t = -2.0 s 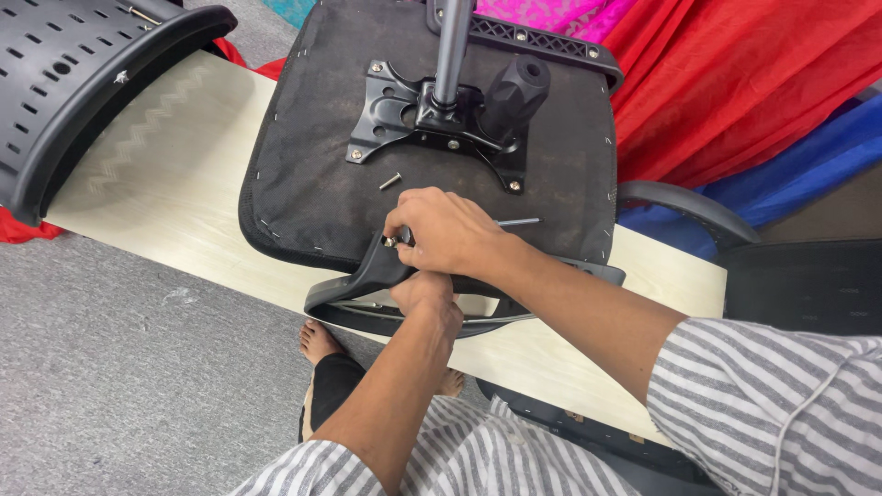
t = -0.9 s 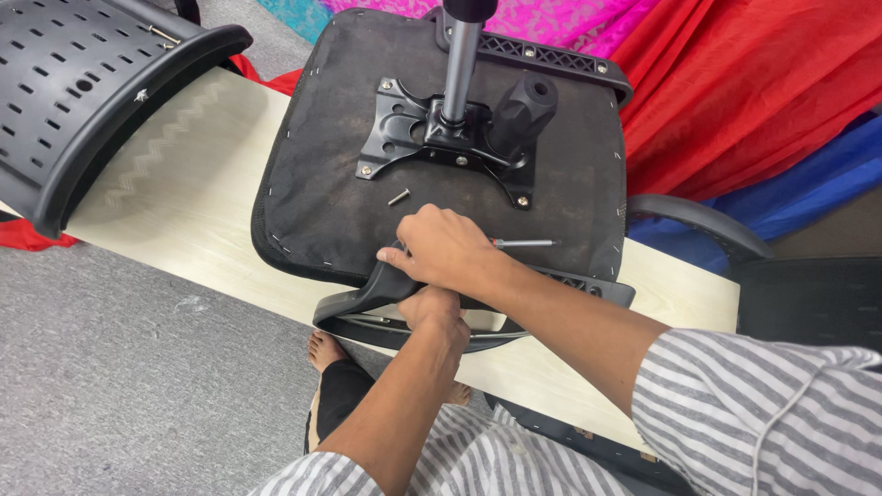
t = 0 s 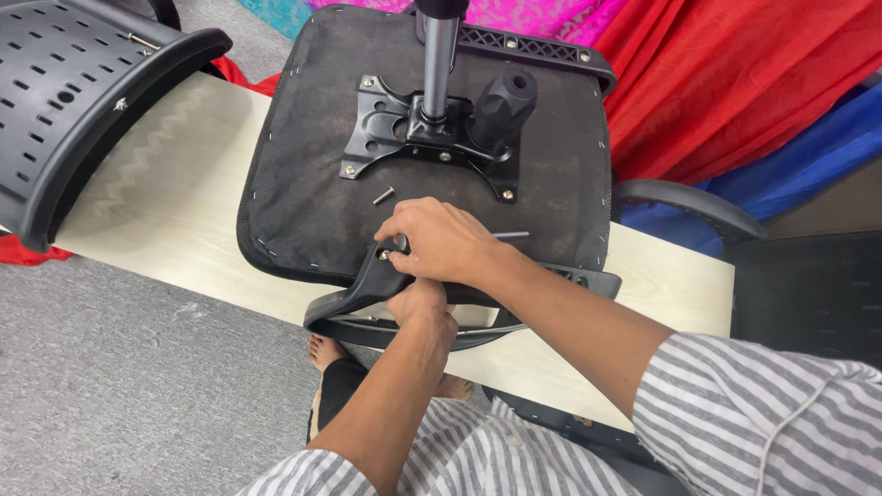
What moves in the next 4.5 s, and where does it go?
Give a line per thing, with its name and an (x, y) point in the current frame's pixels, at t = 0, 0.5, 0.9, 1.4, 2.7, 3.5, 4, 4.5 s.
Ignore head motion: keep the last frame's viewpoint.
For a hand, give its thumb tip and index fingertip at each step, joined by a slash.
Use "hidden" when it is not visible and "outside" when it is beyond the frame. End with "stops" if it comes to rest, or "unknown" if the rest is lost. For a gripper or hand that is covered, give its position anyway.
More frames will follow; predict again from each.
screwdriver with dark red and black handle: (502, 236) (523, 166) (586, 183) (539, 200) (549, 206) (560, 215) (555, 206) (552, 215)
black plastic armrest: (462, 303) (460, 291) (463, 290) (461, 290) (451, 280) (470, 280) stops
left hand: (423, 240)/(430, 263) (447, 246)/(427, 258) (447, 247)/(420, 259) (448, 248)/(422, 261) (455, 241)/(448, 294) (461, 244)/(469, 258) (464, 245)/(475, 266) (464, 244)/(471, 270)
right hand: (396, 260)/(388, 244) (511, 180)/(523, 148) (569, 182)/(578, 162) (537, 189)/(545, 167) (546, 199)/(557, 178) (569, 204)/(575, 182) (562, 198)/(569, 177) (556, 202)/(563, 185)

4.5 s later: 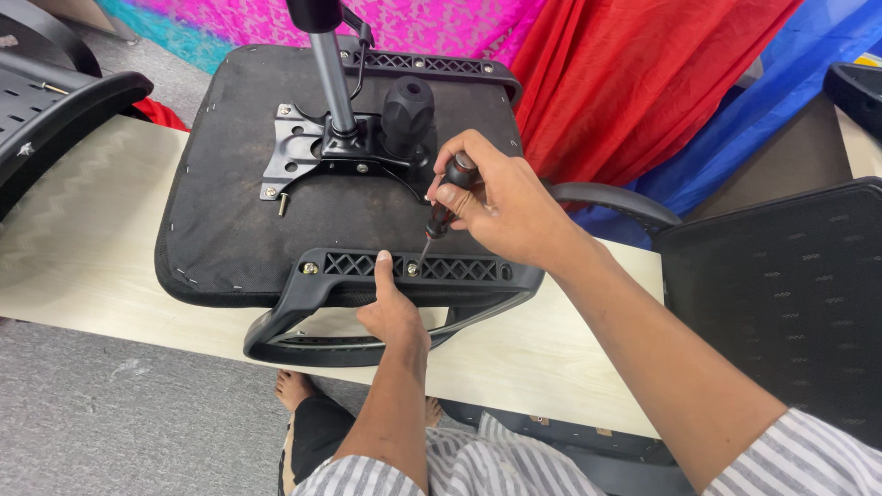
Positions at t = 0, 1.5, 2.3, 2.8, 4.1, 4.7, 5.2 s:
screwdriver with dark red and black handle: (445, 207) (415, 225) (417, 206) (421, 204) (410, 212) (411, 185) (404, 207)
right hand: (435, 191)/(441, 174) (368, 212)/(446, 202) (430, 195)/(406, 162) (405, 192)/(445, 161) (370, 175)/(446, 174) (418, 174)/(412, 135) (374, 164)/(433, 157)

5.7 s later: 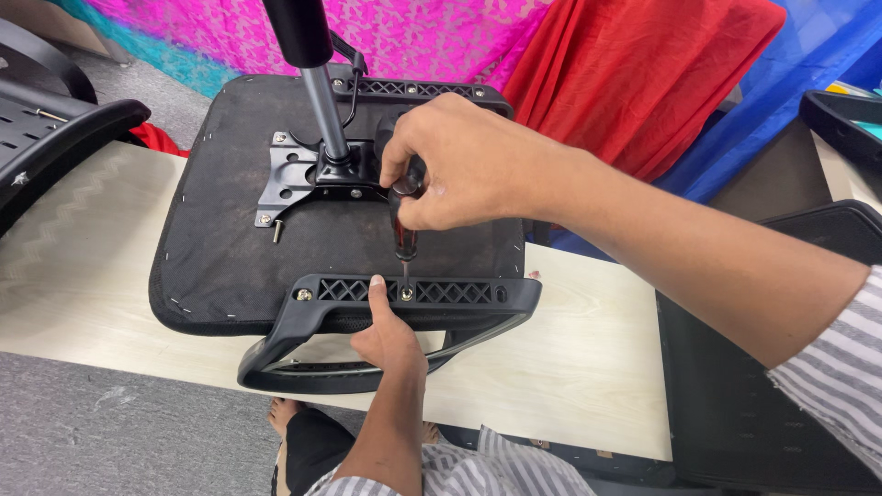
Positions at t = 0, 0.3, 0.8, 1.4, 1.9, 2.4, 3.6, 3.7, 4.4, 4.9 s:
screwdriver with dark red and black handle: (405, 227) (407, 231) (405, 234) (408, 229) (421, 236) (415, 241) (422, 238) (420, 237) (409, 242) (418, 257)
left hand: (377, 278)/(397, 301) (377, 278)/(395, 302) (374, 277)/(387, 307) (374, 278)/(395, 300) (376, 280)/(397, 301) (370, 281)/(390, 307) (374, 274)/(380, 317) stops
right hand: (411, 208)/(398, 182) (393, 213)/(417, 194) (358, 189)/(380, 178) (405, 220)/(427, 198) (390, 214)/(458, 204) (435, 251)/(419, 235) (440, 250)/(415, 241) (436, 252)/(411, 238) (410, 259)/(429, 230) (431, 268)/(413, 261)

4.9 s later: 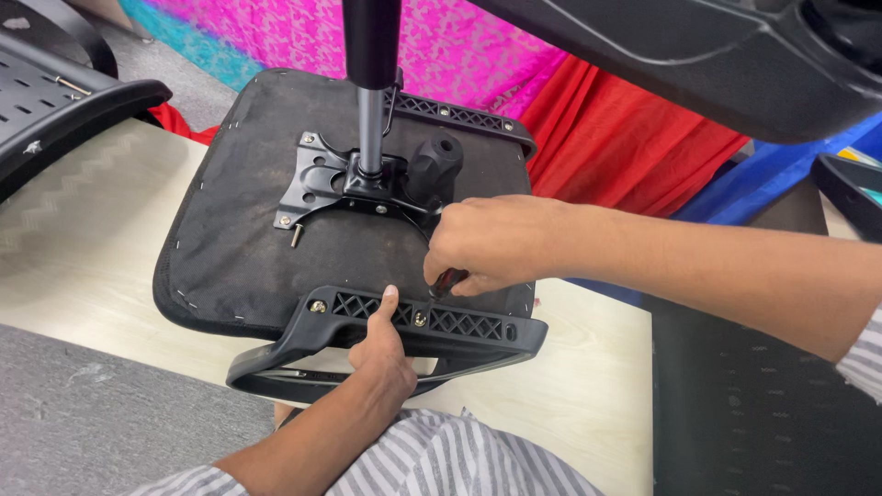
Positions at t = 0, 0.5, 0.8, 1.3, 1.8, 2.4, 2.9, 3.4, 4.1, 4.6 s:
screwdriver with dark red and black handle: (446, 280) (446, 269) (448, 279) (374, 256) (350, 263) (343, 254) (328, 252) (308, 260) (317, 267) (313, 274)
left hand: (388, 289)/(388, 332) (383, 290)/(386, 335) (387, 291)/(391, 330) (324, 330)/(345, 362) (340, 315)/(318, 292) (343, 311)/(331, 296) (338, 311)/(321, 291) (336, 315)/(324, 295) stops
right hand: (459, 293)/(440, 282) (452, 284)/(451, 259) (449, 294)/(453, 268) (373, 279)/(366, 252) (352, 280)/(338, 257) (358, 259)/(336, 228) (323, 273)/(322, 217) (307, 268)/(305, 228) (322, 278)/(319, 238) (319, 274)/(312, 225)

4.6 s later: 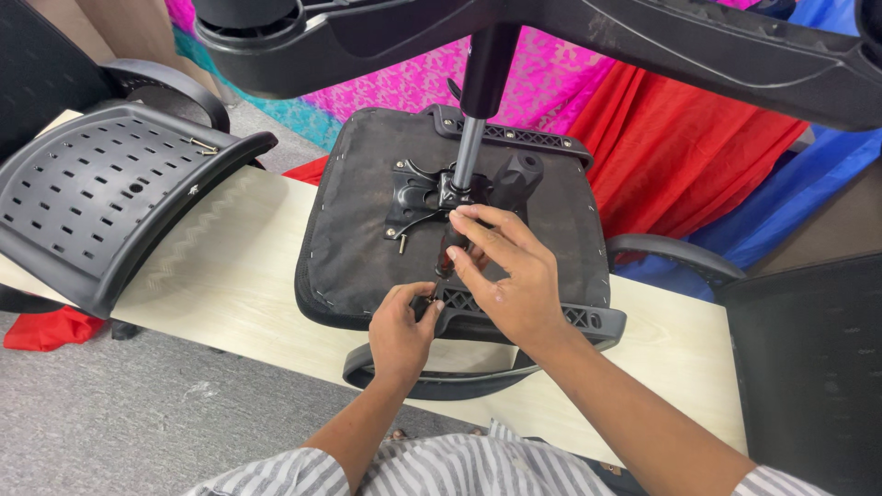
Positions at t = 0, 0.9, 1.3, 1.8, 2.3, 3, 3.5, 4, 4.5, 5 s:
left hand: (441, 304)/(429, 288) (442, 304)/(431, 290) (442, 306)/(432, 290) (441, 304)/(431, 291) (442, 303)/(433, 292) (440, 299)/(429, 287) (437, 298)/(433, 287) (437, 298)/(433, 284) (443, 297)/(438, 289) (435, 301)/(421, 271)
right hand: (453, 254)/(452, 212) (442, 256)/(461, 215) (462, 249)/(467, 221) (452, 258)/(451, 227) (455, 239)/(463, 202) (462, 232)/(488, 220) (452, 225)/(463, 209) (461, 228)/(461, 198) (435, 224)/(468, 217) (442, 236)/(485, 220)

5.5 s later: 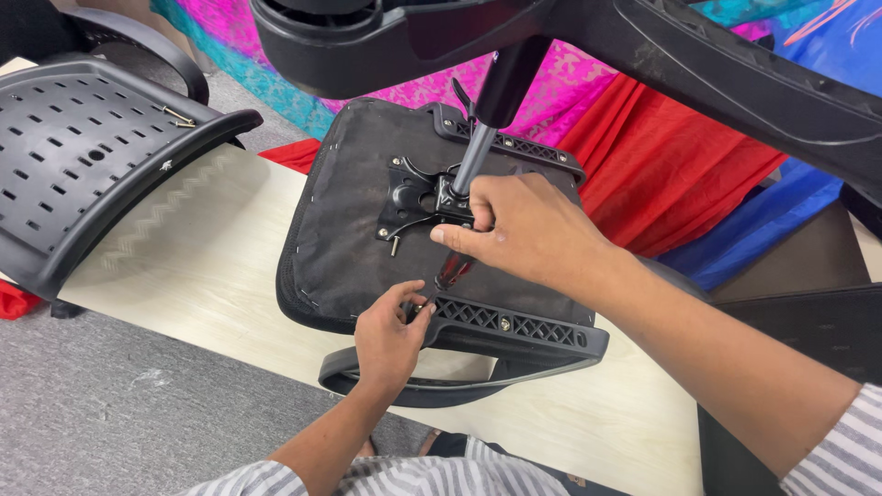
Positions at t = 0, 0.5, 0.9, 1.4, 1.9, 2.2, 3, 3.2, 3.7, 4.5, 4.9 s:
left hand: (431, 311)/(420, 285) (427, 311)/(413, 279) (424, 314)/(409, 275) stops
right hand: (447, 239)/(507, 237) (472, 248)/(465, 221) (478, 252)/(464, 224) (457, 254)/(469, 215) (476, 260)/(472, 240) (449, 253)/(491, 245) (477, 254)/(467, 225) (481, 256)/(474, 229) (486, 260)/(463, 232) (453, 261)/(474, 232) (455, 262)/(487, 242)

